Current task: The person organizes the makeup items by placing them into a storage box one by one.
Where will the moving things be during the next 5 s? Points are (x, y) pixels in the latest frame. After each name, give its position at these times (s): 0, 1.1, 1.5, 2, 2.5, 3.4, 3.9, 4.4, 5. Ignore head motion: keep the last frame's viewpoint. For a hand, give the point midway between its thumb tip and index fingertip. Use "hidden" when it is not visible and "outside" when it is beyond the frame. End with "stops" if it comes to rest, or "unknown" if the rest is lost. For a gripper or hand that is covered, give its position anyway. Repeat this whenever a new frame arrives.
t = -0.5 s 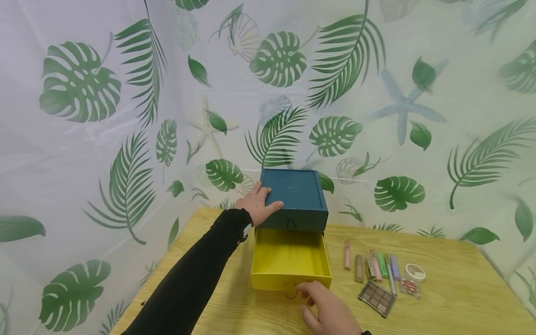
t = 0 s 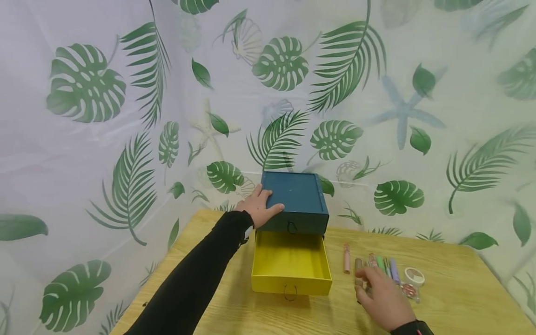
brown eyeshadow palette: hidden (367, 303) (358, 287) (324, 261) (300, 257) (275, 263) (272, 262) stops
right hand: (356, 274) (366, 296) (355, 280) (323, 252) (302, 249) (282, 258) (278, 257) (278, 257) (278, 252)

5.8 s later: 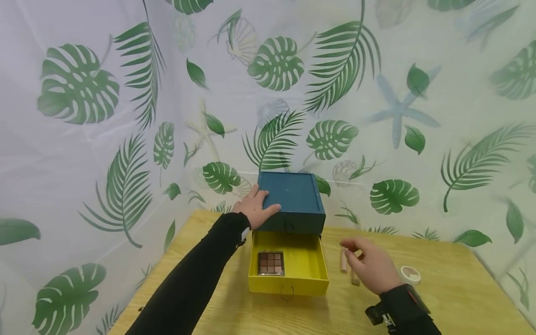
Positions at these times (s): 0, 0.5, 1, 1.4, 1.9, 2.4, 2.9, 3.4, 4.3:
clear square compact with red pattern: (402, 288) (400, 287) (399, 292) (399, 295) (400, 299) (372, 272) (312, 254) (293, 254) (288, 262)
right hand: (344, 240) (391, 272) (395, 281) (393, 287) (396, 288) (368, 267) (316, 249) (297, 250) (294, 246)

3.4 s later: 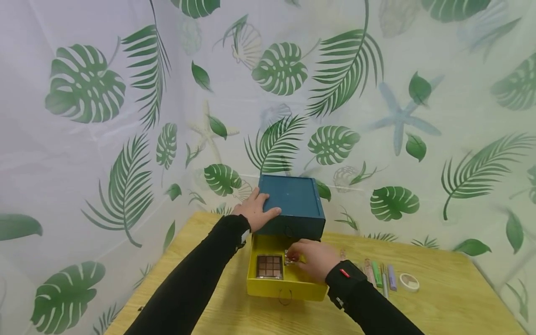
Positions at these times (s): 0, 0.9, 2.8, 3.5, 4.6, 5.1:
clear square compact with red pattern: (292, 258) (286, 267) stops
round white compact: (409, 282) (409, 282) (405, 290) (380, 297) (305, 270) (304, 273)
right hand: (297, 254) (294, 250) (399, 283) (374, 284) (307, 259) (308, 265)

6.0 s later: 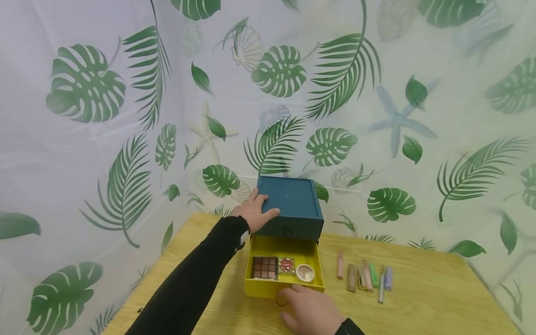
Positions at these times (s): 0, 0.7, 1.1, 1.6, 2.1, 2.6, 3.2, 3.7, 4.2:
yellow drawer: (284, 274) (284, 271) (285, 264) (283, 257) (283, 251) (283, 247) stops
right hand: (286, 297) (287, 302) (287, 289) (285, 272) (286, 260) (286, 256) (294, 254) (288, 265) (286, 270)

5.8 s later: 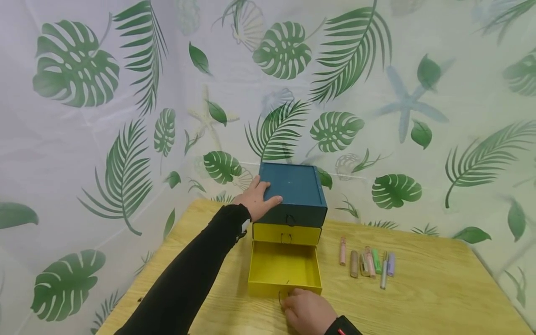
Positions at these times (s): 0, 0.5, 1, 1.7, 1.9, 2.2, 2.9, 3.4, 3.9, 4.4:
pink lip gloss tube: (343, 251) (343, 251) (343, 251) (343, 244) (340, 244) (332, 253) (332, 264) (310, 265) (289, 272) (288, 279)
right hand: (289, 298) (291, 298) (331, 262) (339, 245) (339, 249) (336, 254) (336, 257) (314, 258) (294, 266) (297, 272)

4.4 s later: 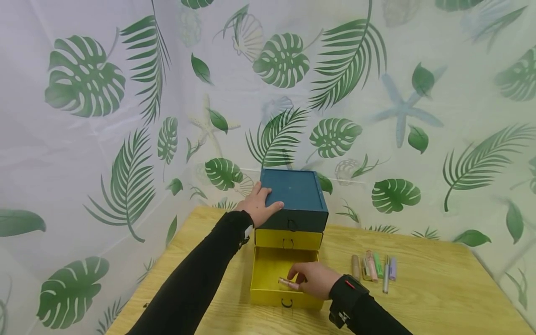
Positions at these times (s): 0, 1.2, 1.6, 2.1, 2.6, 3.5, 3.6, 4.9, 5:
brown makeup tube: (355, 267) (355, 267) (355, 267) (355, 267) (354, 266) (352, 264) (351, 265) (310, 279) (305, 281)
right hand: (298, 276) (299, 281) (293, 281) (306, 261) (341, 254) (351, 261) (351, 261) (307, 268) (304, 271)

